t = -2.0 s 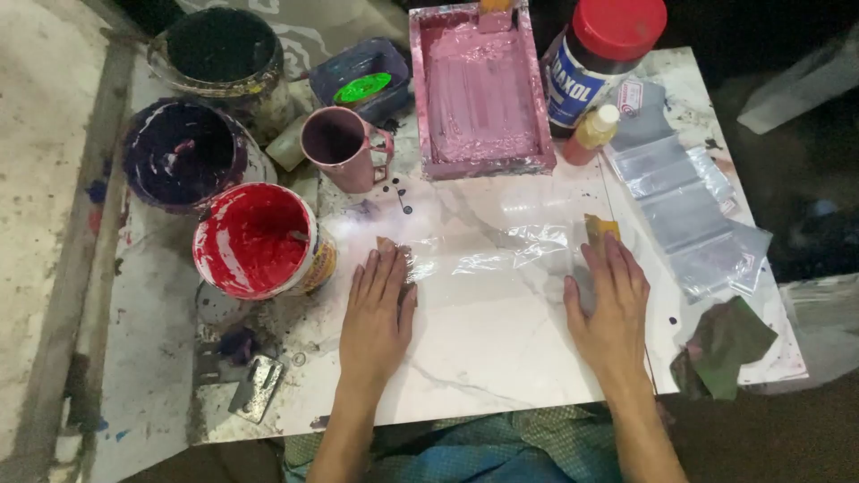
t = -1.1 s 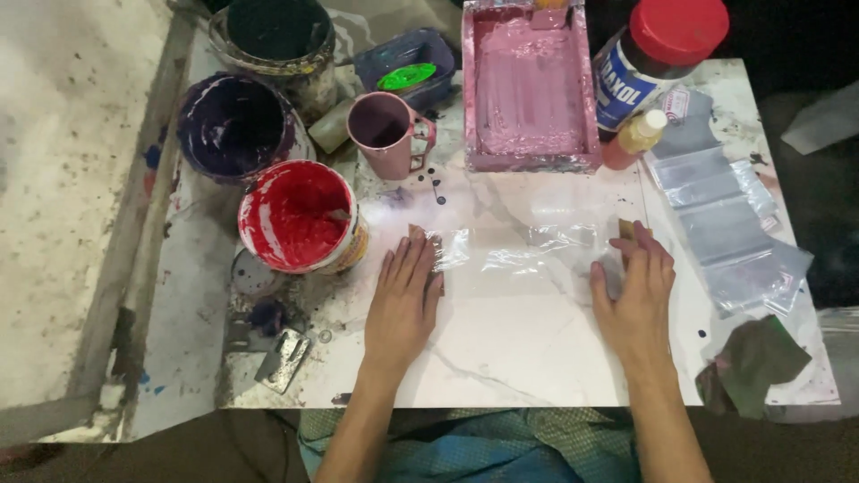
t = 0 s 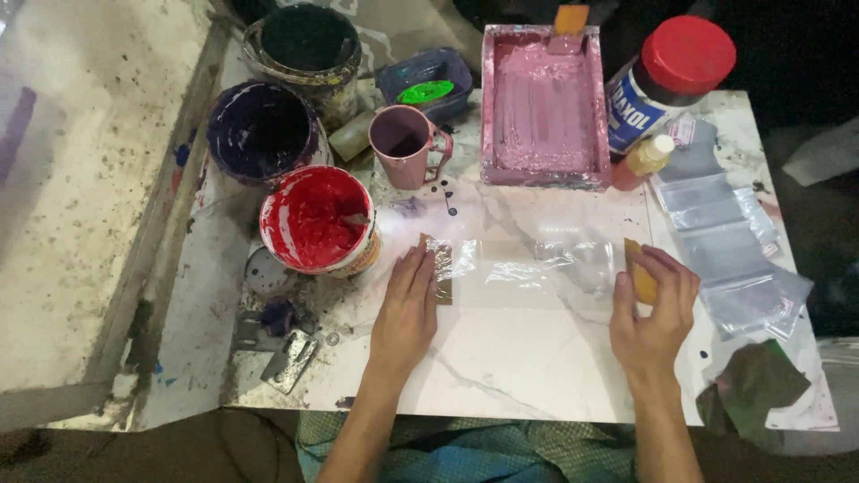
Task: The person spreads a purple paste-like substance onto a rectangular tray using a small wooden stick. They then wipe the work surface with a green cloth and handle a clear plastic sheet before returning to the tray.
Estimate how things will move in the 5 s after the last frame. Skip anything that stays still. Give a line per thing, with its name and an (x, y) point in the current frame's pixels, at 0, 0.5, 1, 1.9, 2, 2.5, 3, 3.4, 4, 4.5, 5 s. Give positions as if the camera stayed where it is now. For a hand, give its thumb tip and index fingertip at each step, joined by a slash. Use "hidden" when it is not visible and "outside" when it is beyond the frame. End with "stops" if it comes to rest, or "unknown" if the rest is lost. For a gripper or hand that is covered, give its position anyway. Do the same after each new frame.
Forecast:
pink ink-covered screen frame tray: (544, 106) (543, 102) (543, 194) (448, 267) (448, 270) (447, 268) (450, 268) (450, 267) (449, 265) (443, 259) (443, 253)
small orange squeegee: (569, 28) (569, 28) (569, 28) (569, 28) (569, 28) (569, 28) (569, 28) (569, 28) (449, 192) (422, 216) (421, 276)
clear plastic sheet: (529, 271) (510, 275) (439, 278) (525, 258) stops
left hand: (434, 281)/(434, 252) (433, 280)/(435, 257) (422, 282)/(427, 259) (457, 352)/(401, 280) (460, 358)/(401, 280) (453, 349)/(403, 285) (453, 348)/(403, 288) (451, 346)/(404, 287) (470, 338)/(399, 273) (470, 329)/(406, 265) (471, 328)/(406, 265)
right hand: (619, 270)/(632, 256) (608, 149)/(584, 183) (636, 300)/(620, 302) (503, 331)/(491, 357) (500, 335)/(494, 358) (494, 335)/(508, 350) (492, 337)/(514, 363) (488, 338)/(516, 362) (475, 204)/(468, 173) (448, 221)/(446, 214) (464, 279)/(444, 270)

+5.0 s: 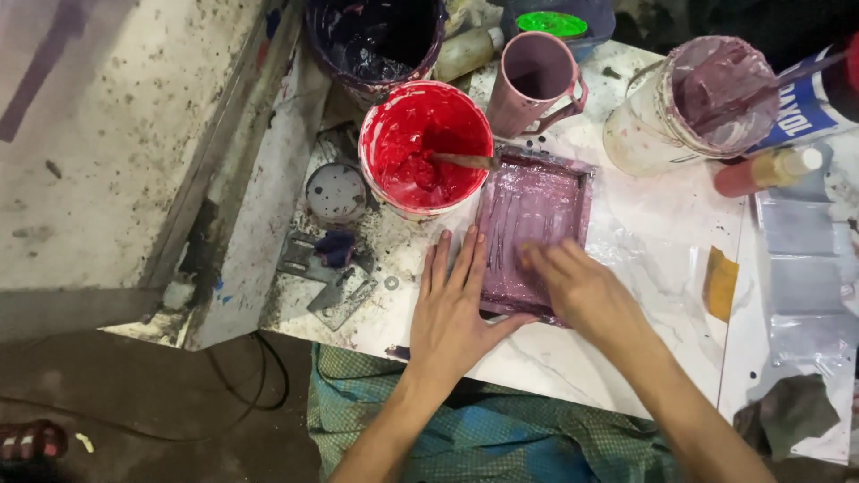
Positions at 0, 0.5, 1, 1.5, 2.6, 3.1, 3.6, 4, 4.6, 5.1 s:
pink ink-covered screen frame tray: (533, 235) (534, 240) (534, 243) (535, 244) (533, 249) (532, 249) (533, 250) (533, 246) (528, 249) (523, 251)
small orange squeegee: (529, 262) (530, 227) (545, 214) (561, 234) (553, 214) (562, 235) (576, 192) (572, 191) (566, 182) (605, 178)
left hand: (537, 323)/(483, 235) (539, 325)/(485, 238) (539, 325)/(486, 238) (537, 329)/(486, 239) (532, 332)/(482, 242) (532, 333)/(482, 240) (533, 333)/(476, 245) (532, 330)/(476, 245) (528, 332)/(478, 241) (513, 346)/(490, 277)
right hand: (545, 270)/(523, 253) (543, 239)/(526, 225) (554, 219)/(544, 207) (568, 239)/(560, 225) (553, 222)/(541, 213) (557, 240)/(553, 232) (572, 204)/(574, 185) (569, 204)/(568, 187) (564, 176)/(559, 165) (641, 255)/(627, 202)

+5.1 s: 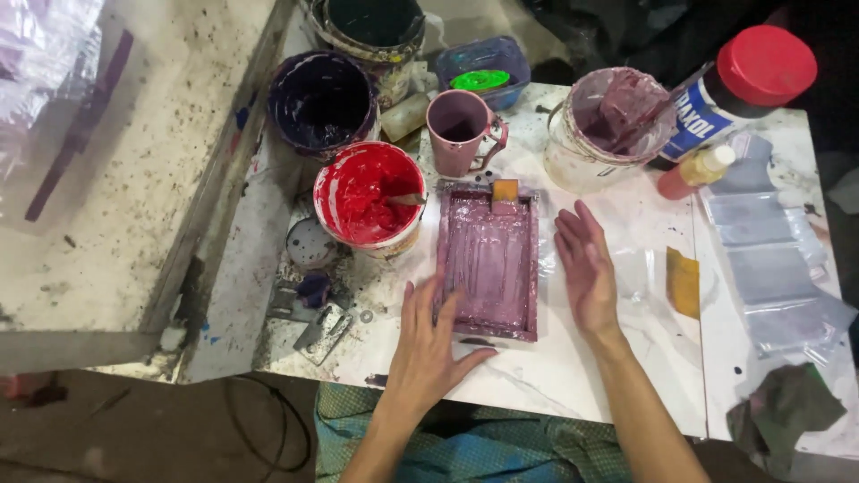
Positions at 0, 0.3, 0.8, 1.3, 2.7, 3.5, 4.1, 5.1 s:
pink ink-covered screen frame tray: (489, 263) (495, 262) (498, 253) (480, 234) (551, 275) stops
small orange squeegee: (505, 196) (505, 196) (505, 196) (505, 196) (505, 196) (565, 206) (545, 258) (560, 233)
left hand: (498, 352)/(461, 291) (474, 340)/(465, 324) (470, 337)/(461, 319) (443, 329)/(439, 312) (530, 359)/(516, 326) (564, 351)/(495, 285) stops
right hand: (588, 246)/(575, 203) (579, 245)/(570, 205) (573, 247)/(559, 206) (603, 267)/(598, 217) (594, 337)/(602, 307) (575, 220)/(570, 196) (581, 283)/(548, 250) (565, 242)/(552, 226)

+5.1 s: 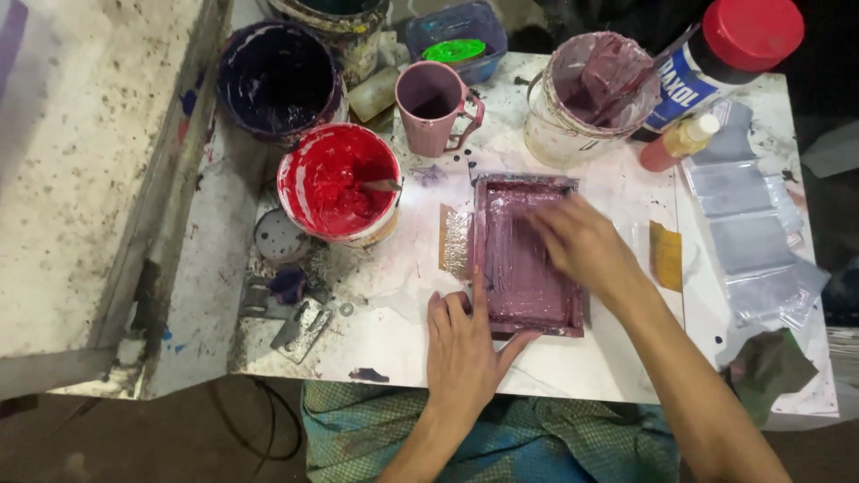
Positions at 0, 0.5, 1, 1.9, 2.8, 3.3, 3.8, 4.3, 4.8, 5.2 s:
small orange squeegee: (532, 219) (530, 264) (532, 306) (540, 274) (539, 203) (542, 212) (511, 226) (507, 252) (514, 283) (539, 216)
right hand: (538, 225)/(525, 209) (542, 269)/(528, 256) (546, 321)/(528, 301) (560, 293)/(541, 261) (550, 215)/(545, 194) (554, 223)/(554, 204) (524, 238)/(515, 216) (526, 256)/(512, 238) (536, 291)/(520, 277) (544, 225)/(544, 203)

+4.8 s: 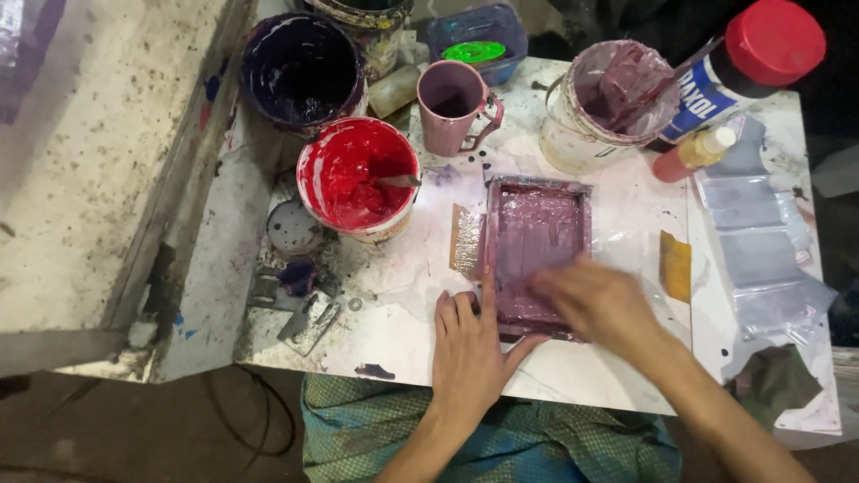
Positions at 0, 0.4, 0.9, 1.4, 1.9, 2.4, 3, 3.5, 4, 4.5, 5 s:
pink ink-covered screen frame tray: (537, 258) (540, 263) (541, 262) (540, 264) (537, 264) (543, 267) (529, 236) (564, 260) (612, 281) (659, 296) (604, 278)
small orange squeegee: (534, 284) (564, 221) (564, 226) (580, 206) (760, 206) stops
left hand: (549, 336)/(482, 268) (550, 337)/(484, 271) (549, 337)/(485, 269) (548, 339)/(484, 271) (546, 355)/(490, 280) (515, 347)/(506, 299) (495, 326)/(460, 272) (527, 351)/(499, 310) (596, 361)/(588, 336) (644, 389)/(642, 361) (586, 377)/(593, 355)
right hand: (549, 296)/(534, 282) (560, 231)/(561, 210) (557, 234)/(556, 218) (585, 212)/(571, 192) (652, 223)/(640, 176) (620, 222)/(606, 183) (650, 225)/(619, 188) (635, 305)/(609, 272) (661, 336)/(656, 314) (715, 367)/(711, 348) (663, 338)/(661, 314)

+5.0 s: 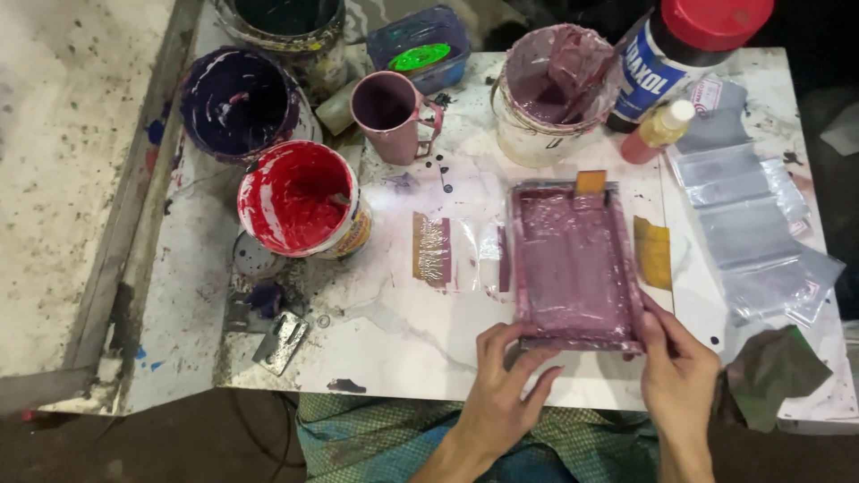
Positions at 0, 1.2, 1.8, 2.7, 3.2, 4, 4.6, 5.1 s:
pink ink-covered screen frame tray: (573, 266) (562, 263) (560, 261) (551, 257) (555, 261) (555, 262) (558, 261) (578, 256)
clear plastic sheet: (483, 256) (483, 256) (483, 256) (483, 256) (466, 259) (466, 260) (467, 259) (481, 262)
left hand: (557, 371)/(559, 348) (539, 362)/(520, 328) (545, 365)/(534, 322) (541, 353)/(519, 308) (472, 304)/(465, 269) (475, 295)/(470, 274) stops
right hand: (645, 322)/(644, 296) (615, 325)/(621, 298) (616, 320)/(621, 295) (609, 315)/(614, 292) (603, 314)/(617, 287) (610, 310)/(621, 282) (617, 304)/(625, 277) (638, 300)/(645, 278)

